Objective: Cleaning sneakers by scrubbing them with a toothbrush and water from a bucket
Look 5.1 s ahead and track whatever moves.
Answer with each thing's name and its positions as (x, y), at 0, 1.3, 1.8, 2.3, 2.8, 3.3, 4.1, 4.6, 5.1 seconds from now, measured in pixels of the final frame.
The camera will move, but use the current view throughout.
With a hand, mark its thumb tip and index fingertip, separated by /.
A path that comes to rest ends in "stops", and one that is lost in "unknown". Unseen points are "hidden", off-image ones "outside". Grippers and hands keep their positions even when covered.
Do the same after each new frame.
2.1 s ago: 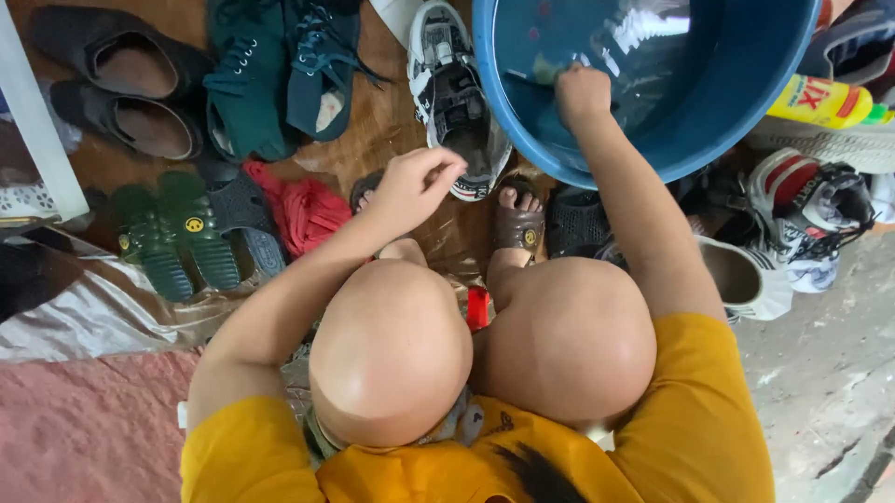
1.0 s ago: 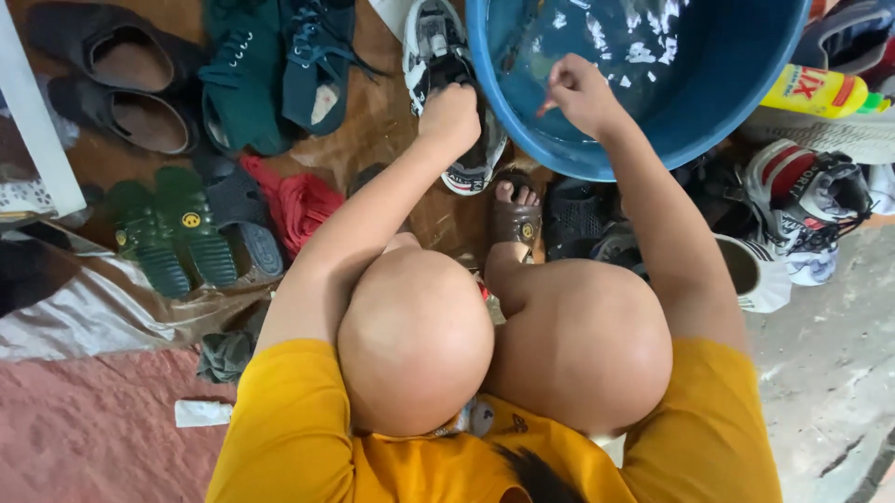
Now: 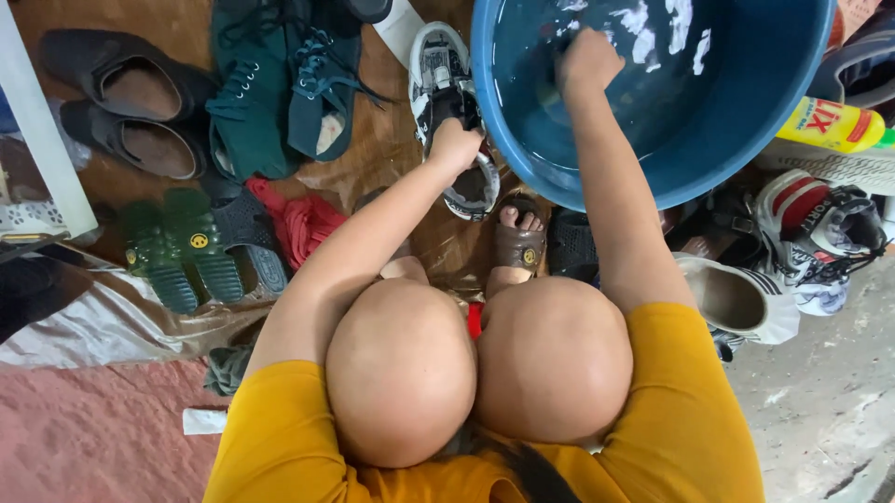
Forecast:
white, black and red sneaker: (450, 115) (418, 142) (440, 186) (455, 256) (436, 413) (386, 294) (358, 323) (340, 308) (328, 318)
black toothbrush: (557, 67) (690, 200) (733, 202) hidden hidden hidden hidden hidden hidden
left hand: (477, 129)/(475, 136) (393, 157)/(411, 137) (385, 182)/(411, 167) (428, 262)/(409, 275) outside/(392, 472) (285, 321)/(319, 277) (225, 349)/(269, 304) (154, 340)/(189, 320) (125, 366)/(167, 348)
right hand: (559, 49)/(575, 50) (689, 151)/(717, 159) (732, 149)/(745, 164) (733, 270)/(720, 222) (649, 451)/(652, 389) (576, 354)/(596, 322) (569, 334)/(585, 297) (563, 333)/(587, 294) (578, 309)/(627, 293)

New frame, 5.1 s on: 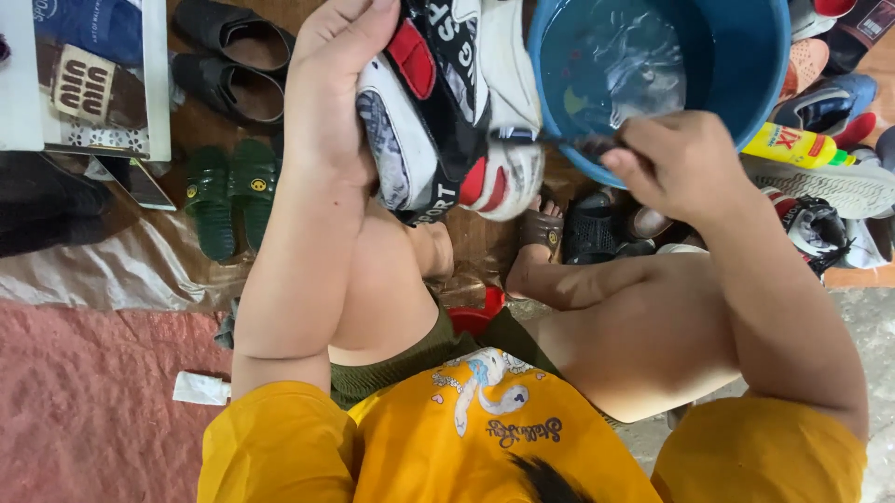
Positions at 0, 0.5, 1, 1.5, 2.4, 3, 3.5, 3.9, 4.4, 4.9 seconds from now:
white, black and red sneaker: (453, 95) (470, 111) (470, 108) (466, 100) (494, 124) (489, 128) (484, 113) (488, 124) (497, 128) (524, 152)
black toothbrush: (580, 144) (568, 167) (567, 159) (543, 196) (541, 159) (565, 142) (517, 204) (665, 101) (543, 146) (556, 149)
left hand: (392, 1)/(410, 4) (422, 14)/(447, 21) (425, 11)/(449, 4) (409, 4)/(402, 34) (473, 42)/(489, 48) (474, 43)/(493, 27) (460, 36)/(470, 26) (455, 33)/(457, 29) (469, 32)/(439, 62) unknown
right hand: (612, 158)/(645, 163) (604, 179)/(633, 177) (602, 176)/(642, 177) (581, 204)/(614, 197) (573, 191)/(613, 194) (602, 163)/(623, 157) (546, 209)/(582, 193) (594, 166)/(639, 142) (506, 179)/(558, 157) (598, 129)/(599, 159)

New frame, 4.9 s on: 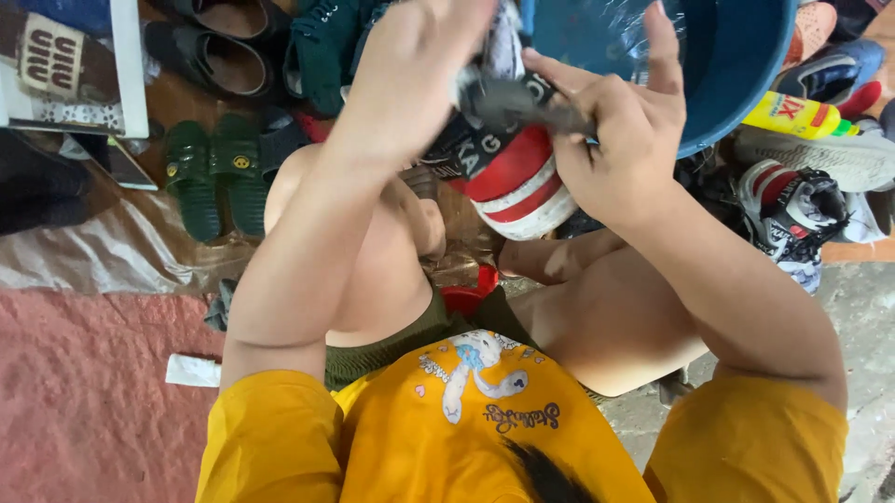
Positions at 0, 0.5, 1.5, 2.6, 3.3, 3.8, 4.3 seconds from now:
white, black and red sneaker: (510, 119) (521, 96) (470, 104) (464, 131) (487, 121) (500, 90) (489, 73)
black toothbrush: (545, 115) (584, 49) (560, 147) (563, 157) (564, 127) (561, 131) (562, 150)
right hand: (590, 92)/(591, 125) (596, 68)/(606, 100) (610, 158)/(650, 163) (611, 164)/(669, 170) (606, 144)/(666, 159) (601, 144)/(668, 159) (594, 154)/(670, 169)

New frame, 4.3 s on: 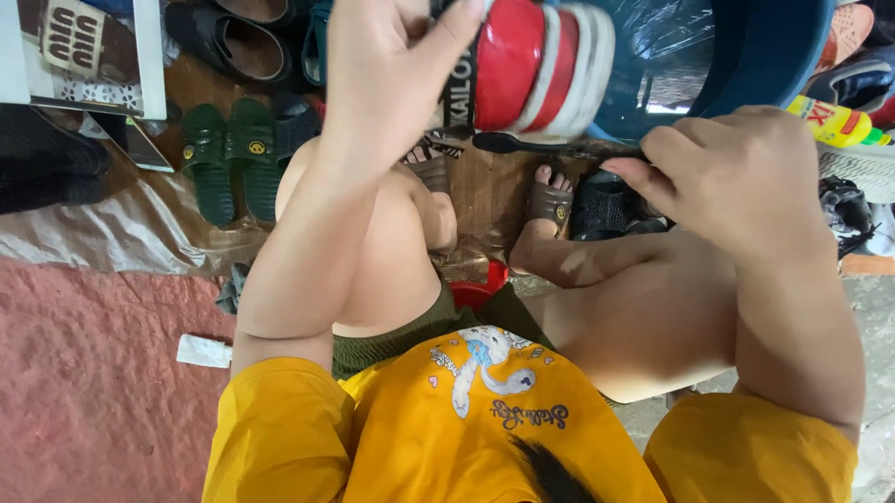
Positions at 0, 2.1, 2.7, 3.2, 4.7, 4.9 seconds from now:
white, black and red sneaker: (510, 67) (467, 43) (455, 40) (469, 48) (533, 60) (545, 63)
black toothbrush: (580, 148) (554, 85) (548, 79) (568, 55) (751, 36) (710, 42)
left hand: outside/(399, 54) outside outside outside outside outside
right hand: (613, 154)/(691, 173) (571, 138)/(607, 162) (562, 129)/(596, 151) (574, 109)/(608, 132) (695, 56)/(713, 32) (635, 79)/(687, 33)

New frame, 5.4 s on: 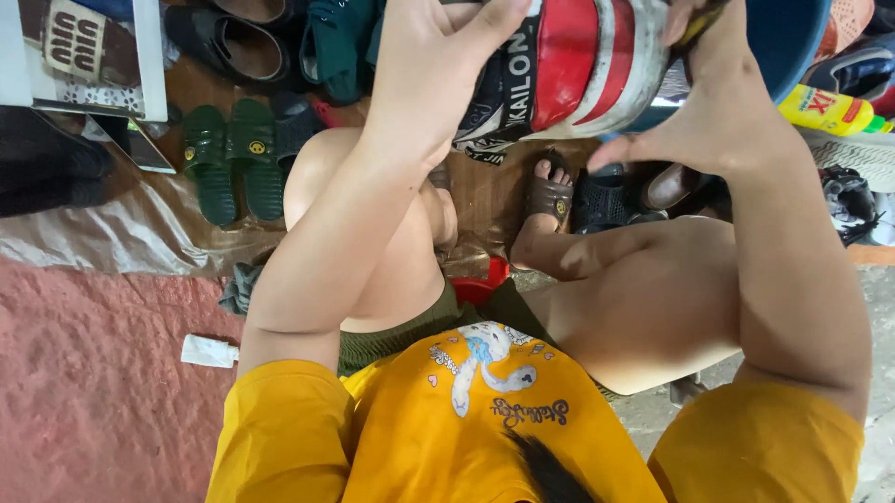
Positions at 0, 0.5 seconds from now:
white, black and red sneaker: (557, 67) (594, 67)
black toothbrush: (702, 21) (810, 22)
left hand: outside (530, 98)/(559, 17)
right hand: (602, 167)/(678, 31) (638, 119)/(792, 28)

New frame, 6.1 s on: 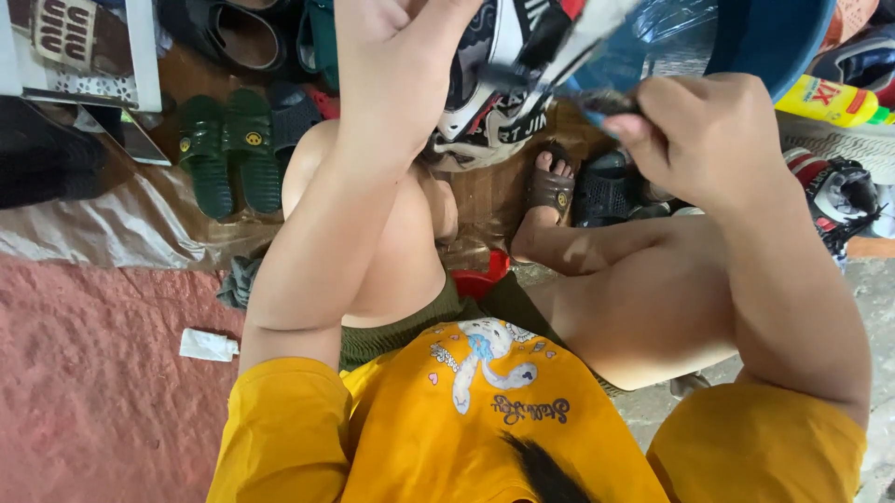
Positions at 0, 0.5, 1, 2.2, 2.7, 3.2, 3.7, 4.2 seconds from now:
white, black and red sneaker: (520, 67) (514, 66) (509, 64) hidden (467, 16) (552, 4) outside outside
black toothbrush: (580, 95) (543, 137) (525, 146) hidden (654, 90) (647, 97) (693, 76) hidden
right hand: (619, 125)/(670, 130) (578, 155)/(633, 157) (559, 163)/(614, 165) (753, 61)/(753, 63) (681, 105)/(673, 107) (658, 107)/(667, 118) (704, 77)/(713, 90) (694, 39)/(705, 47)

